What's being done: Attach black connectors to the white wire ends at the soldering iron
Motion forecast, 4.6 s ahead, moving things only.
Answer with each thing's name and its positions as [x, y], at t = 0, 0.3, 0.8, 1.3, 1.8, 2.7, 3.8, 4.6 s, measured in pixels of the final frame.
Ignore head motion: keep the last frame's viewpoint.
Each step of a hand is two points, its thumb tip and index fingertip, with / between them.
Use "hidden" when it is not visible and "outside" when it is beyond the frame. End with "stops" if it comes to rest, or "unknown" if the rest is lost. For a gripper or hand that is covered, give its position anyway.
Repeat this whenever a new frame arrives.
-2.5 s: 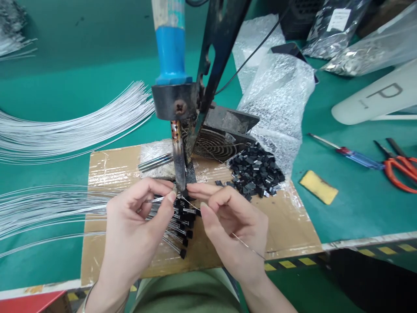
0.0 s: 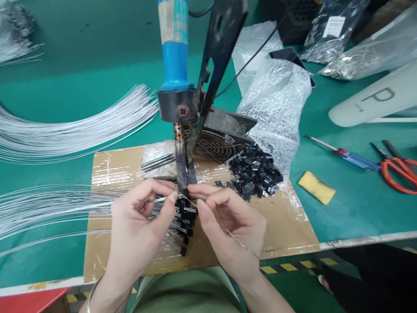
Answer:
thin silver solder wire: [228, 231] [227, 230] [227, 230] [227, 231] [225, 231] [222, 234] stops

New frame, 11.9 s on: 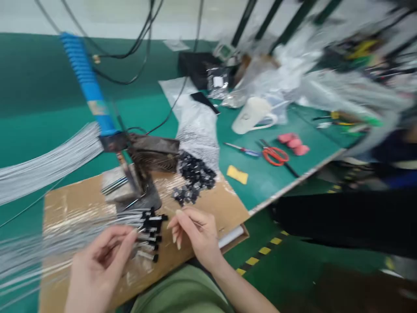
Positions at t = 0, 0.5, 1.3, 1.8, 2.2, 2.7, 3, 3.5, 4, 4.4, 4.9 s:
white wire pair: hidden [35, 278] [32, 284] [34, 284] [36, 281] [37, 281] [39, 279] [39, 277] [42, 278] stops
right hand: [176, 211]/[165, 233] [145, 232]/[139, 241] [151, 237]/[146, 244] [151, 236]/[146, 242] [149, 234]/[143, 238] [148, 236]/[145, 238] [149, 237]/[147, 239] [149, 235]/[148, 242] [148, 231]/[147, 237] [148, 230]/[147, 236] [151, 226]/[144, 229]

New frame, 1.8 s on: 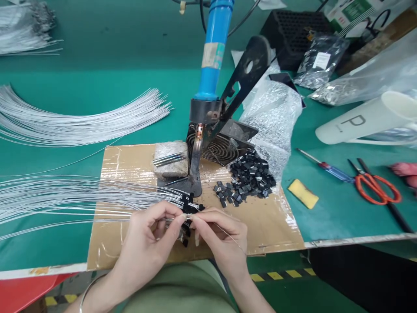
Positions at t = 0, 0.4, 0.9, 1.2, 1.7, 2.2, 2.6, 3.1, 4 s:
right hand: [193, 218]/[188, 222] [195, 216]/[188, 217] [193, 218]/[189, 218] [194, 219]/[190, 219] [195, 218]/[190, 223] [196, 214]/[190, 218] [195, 213]/[191, 217] [201, 210]/[190, 209] [195, 215]/[192, 216]

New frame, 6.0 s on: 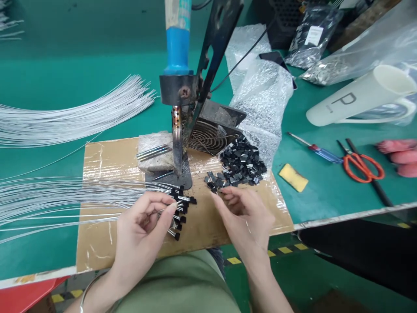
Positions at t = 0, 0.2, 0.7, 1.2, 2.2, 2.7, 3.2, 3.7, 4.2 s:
thin silver solder wire: [246, 224] [238, 223] [248, 216] [235, 215] [221, 216] [220, 216] [228, 225] [230, 214] hidden
white wire pair: [87, 218] [87, 218] [87, 218] [86, 219] [88, 219] [89, 218] [87, 214] [87, 205] [89, 206]
small black connector: hidden [215, 187] [214, 197] [197, 199] [180, 204] [180, 204] [176, 193] [174, 187] [175, 188]
left hand: [172, 206]/[172, 208] [172, 207]/[174, 210] [172, 207]/[173, 212] [170, 205]/[170, 211] [174, 206]/[176, 214] [174, 206]/[177, 213] [172, 196]/[172, 204] [169, 189]/[169, 197] [169, 189]/[169, 197]
right hand: [212, 194]/[216, 192] [217, 191]/[217, 192] [214, 195]/[213, 196] [198, 197]/[197, 195] [183, 201]/[180, 200] [186, 200]/[180, 199] [207, 196]/[203, 209] [201, 186]/[202, 196] unknown

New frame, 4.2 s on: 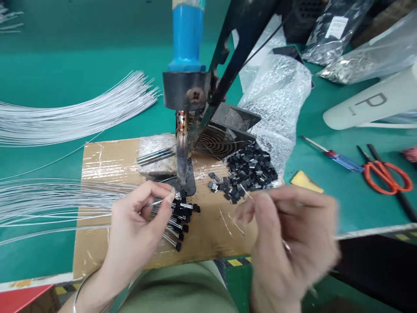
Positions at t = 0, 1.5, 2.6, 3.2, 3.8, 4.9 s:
white wire pair: [83, 217] [82, 214] [80, 210] [78, 211] stops
left hand: [171, 197]/[171, 205] [173, 195]/[174, 201] stops

